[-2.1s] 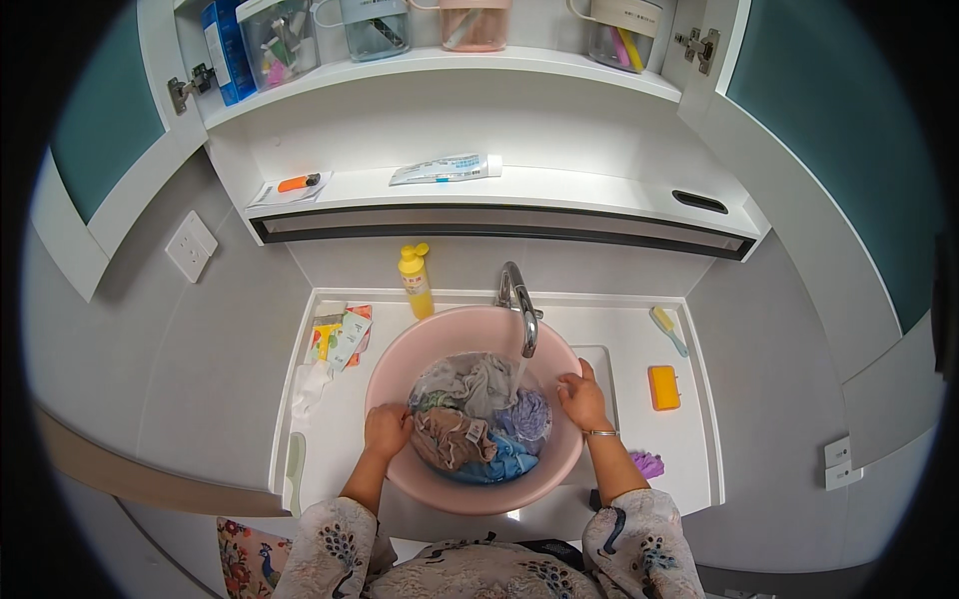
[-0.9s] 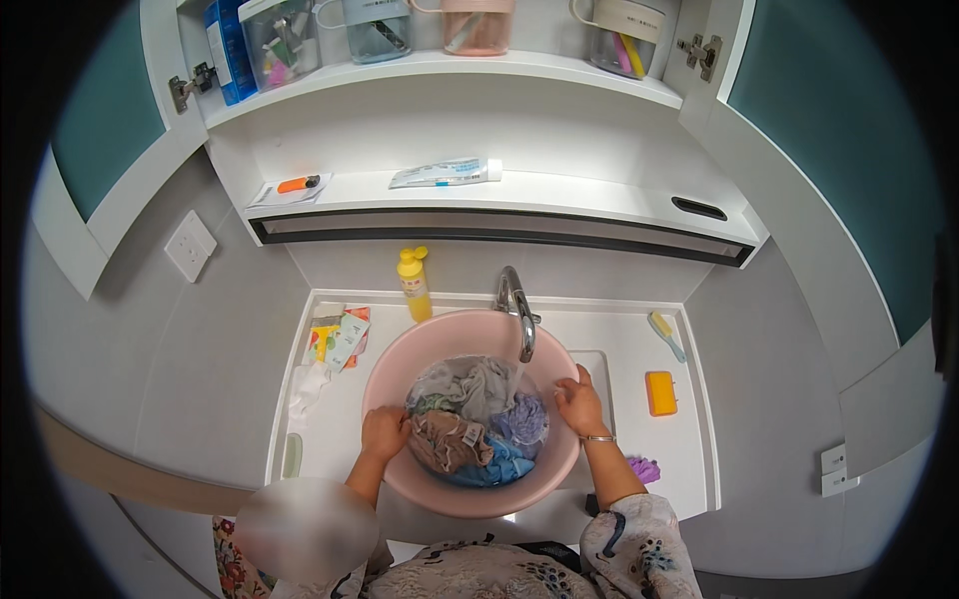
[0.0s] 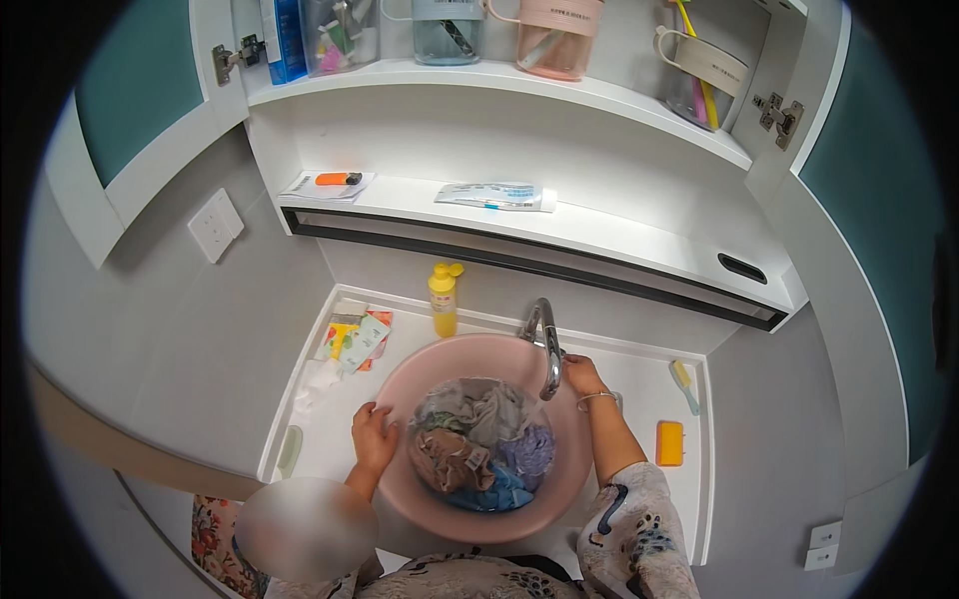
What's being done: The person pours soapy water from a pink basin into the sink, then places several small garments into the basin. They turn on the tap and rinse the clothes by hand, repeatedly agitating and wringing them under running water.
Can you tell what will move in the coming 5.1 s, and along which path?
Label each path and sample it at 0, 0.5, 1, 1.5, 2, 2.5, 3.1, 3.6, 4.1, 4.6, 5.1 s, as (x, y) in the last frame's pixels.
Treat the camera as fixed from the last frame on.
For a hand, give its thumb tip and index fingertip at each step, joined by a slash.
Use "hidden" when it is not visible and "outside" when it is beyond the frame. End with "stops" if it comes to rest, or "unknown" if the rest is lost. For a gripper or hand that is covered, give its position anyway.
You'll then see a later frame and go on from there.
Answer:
gray garment: (491, 410) (491, 410) (491, 410) (491, 410) (491, 410) (491, 410) (491, 410) (491, 418) (499, 411) (474, 411) (476, 425)
lavender garment: (527, 449) (527, 449) (527, 449) (527, 449) (527, 449) (535, 447) (518, 463) (512, 423) stops
pale green garment: (442, 419) (442, 419) (442, 419) (442, 419) (442, 419) (442, 419) (451, 426) (458, 430) hidden hidden hidden
left hand: (392, 426)/(387, 411) (391, 428)/(387, 414) (393, 429)/(390, 416) (392, 431)/(390, 418) (393, 429)/(390, 415) (457, 473)/(456, 452) (425, 423)/(421, 421) (444, 447)/(449, 417) (479, 419)/(475, 393) (452, 395)/(455, 392) (466, 400)/(464, 404)
right hand: (559, 361)/(561, 357) (556, 365)/(553, 356) (559, 351)/(562, 353) (561, 334)/(559, 340) (581, 365)/(582, 357) (523, 467)/(525, 454) (510, 447)/(518, 433) (523, 420)/(528, 418) (528, 424)/(540, 406) (502, 413)/(504, 408) (496, 403)/(503, 410)

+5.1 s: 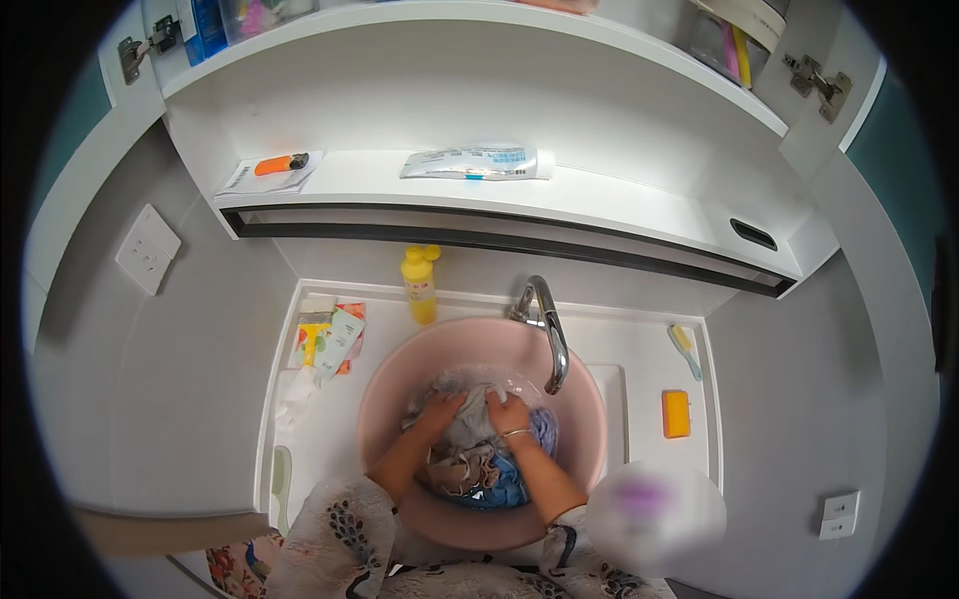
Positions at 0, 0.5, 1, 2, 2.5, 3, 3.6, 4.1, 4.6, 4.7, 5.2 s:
gray garment: (472, 416) (479, 402) (465, 403) (472, 411) (480, 451) (479, 407) (478, 444) (482, 447) (478, 392) (481, 395) (468, 404)
left hand: (458, 392)/(456, 394) (463, 413)/(456, 387) (459, 389)/(468, 381) (478, 407)/(480, 418) (467, 438)/(451, 439) (468, 422)/(464, 397) (437, 446)/(449, 431) (438, 455)/(447, 438) (450, 400)/(452, 379) (455, 410)/(457, 391) (459, 390)/(470, 391)
right hand: (491, 392)/(499, 397) (501, 413)/(506, 391) (460, 427)/(466, 414) (503, 434)/(501, 429) (504, 443)/(517, 433) (493, 422)/(493, 391) (515, 453)/(528, 438) (523, 433)/(529, 424) (504, 401)/(517, 372) (498, 404)/(517, 378) (459, 428)/(464, 414)

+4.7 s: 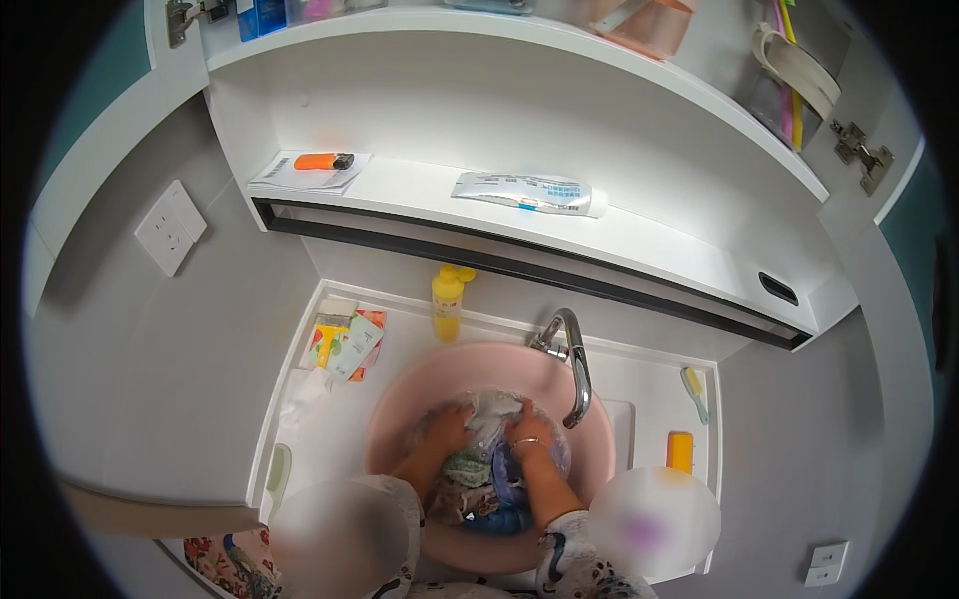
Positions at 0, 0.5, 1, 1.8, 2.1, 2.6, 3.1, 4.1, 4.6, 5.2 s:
gray garment: (490, 416) (478, 425) (490, 426) (480, 424) (486, 440) (482, 419) (478, 432) (471, 430) (483, 427) (477, 437)
left hand: (462, 429)/(466, 410) (470, 410)/(480, 411) (451, 404)/(445, 399) (469, 405)/(475, 405) (477, 419)/(475, 414) (455, 412)/(453, 405) (474, 411)/(484, 412) (459, 395)/(472, 403) (461, 401)/(453, 396) (463, 439)/(462, 419)
right hand: (506, 427)/(527, 404) (467, 448)/(474, 435) (524, 401)/(536, 398) (477, 434)/(486, 427) (507, 404)/(512, 404) (508, 423)/(510, 417) (465, 434)/(473, 429) (480, 444)/(480, 433) (529, 402)/(536, 396) (512, 446)/(514, 436)

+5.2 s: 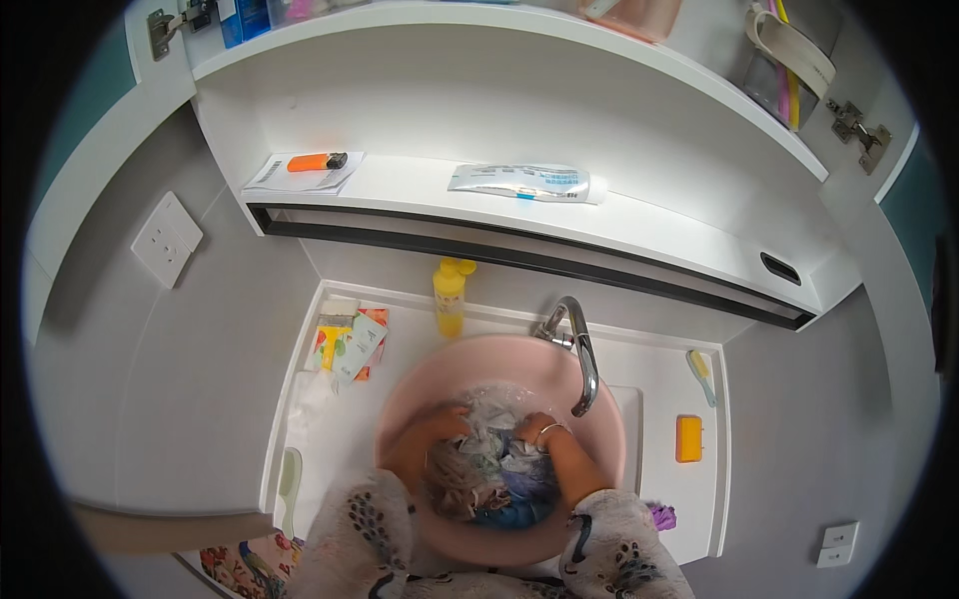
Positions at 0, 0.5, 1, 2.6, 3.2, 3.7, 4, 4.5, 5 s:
gray garment: (487, 431) (487, 478) (477, 411) (508, 394) (492, 423) (497, 414) (499, 415) (499, 411) (490, 434)
left hand: (473, 433)/(471, 413) (458, 490)/(471, 470) (428, 413)/(425, 393) (416, 322)/(414, 329) (447, 373)/(433, 376) (464, 423)/(463, 420) (465, 421)/(460, 418) (436, 378)/(441, 388) (478, 422)/(484, 427)
right hand: (522, 439)/(524, 428) (519, 496)/(520, 476) (542, 426)/(533, 409) (617, 366)/(602, 353) (557, 409)/(556, 396) (520, 435)/(518, 421) (524, 422)/(526, 418) (562, 399)/(552, 398) (486, 463)/(480, 441)

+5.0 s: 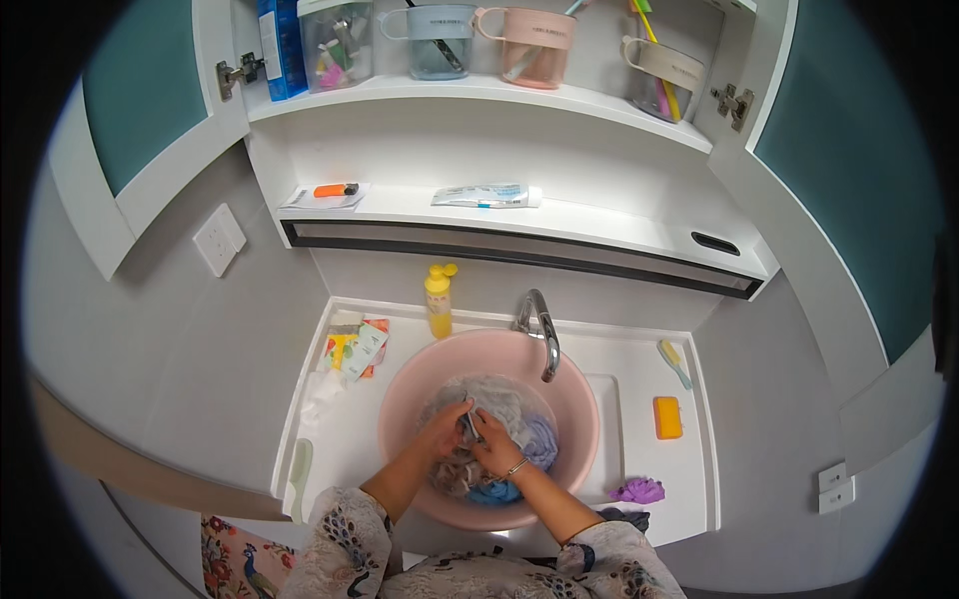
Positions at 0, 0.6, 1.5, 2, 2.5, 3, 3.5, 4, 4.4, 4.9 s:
gray garment: (477, 413) (485, 363) (485, 405) (484, 418) (472, 423) (482, 420) (473, 413) (486, 420) (478, 421) (477, 407)
left hand: (465, 403)/(471, 408) (488, 334)/(501, 321) (431, 398)/(433, 387) (457, 416)/(455, 412) (457, 394)/(465, 405) (464, 412)/(457, 404) (462, 393)/(469, 395) (458, 397)/(452, 394) (456, 399)/(457, 396) (472, 399)/(471, 392)
right hand: (475, 440)/(469, 420) (473, 420)/(485, 380) (527, 407)/(535, 401) (502, 420)/(518, 403) (459, 413)/(465, 403) (501, 416)/(509, 405) (458, 415)/(469, 405) (513, 381)/(519, 390) (501, 404)/(503, 398) (474, 406)/(486, 394)

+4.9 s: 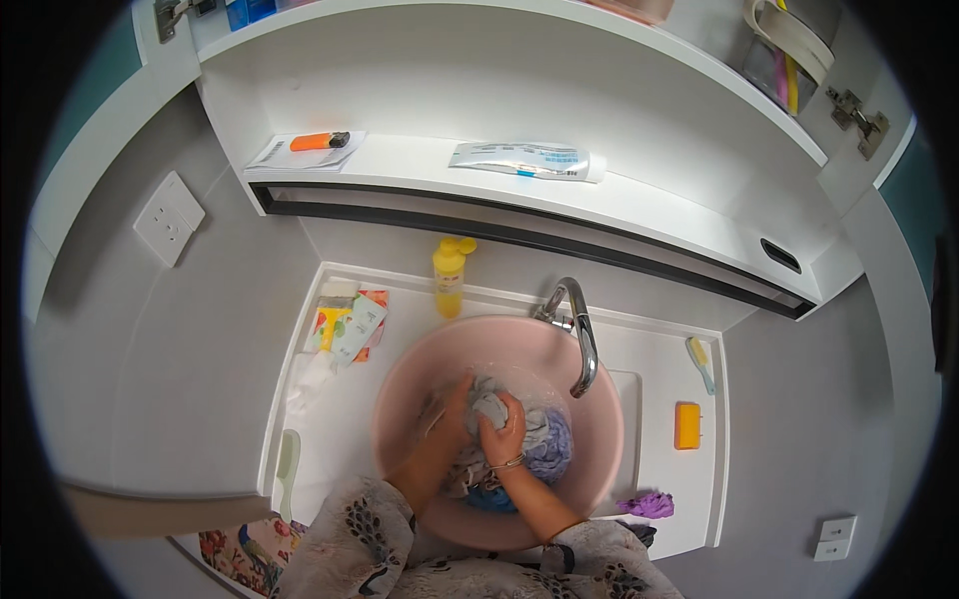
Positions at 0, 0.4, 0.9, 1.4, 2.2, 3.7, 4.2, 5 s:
gray garment: (489, 407) (491, 420) (489, 407) (496, 400) (491, 409) (471, 410) (477, 428) (475, 409)
left hand: (484, 398)/(483, 388) (483, 391)/(486, 390) (473, 411)/(467, 376) (482, 398)/(487, 379) (462, 408)/(457, 382) (463, 382)/(466, 374) (485, 392)/(488, 384) (464, 375)/(475, 378)
right hand: (485, 408)/(501, 395) (498, 391)/(507, 389) (516, 407)/(515, 385) (501, 429)/(505, 401) (522, 414)/(526, 393) (495, 402)/(490, 394) (490, 399)/(500, 397) (474, 418)/(475, 417)

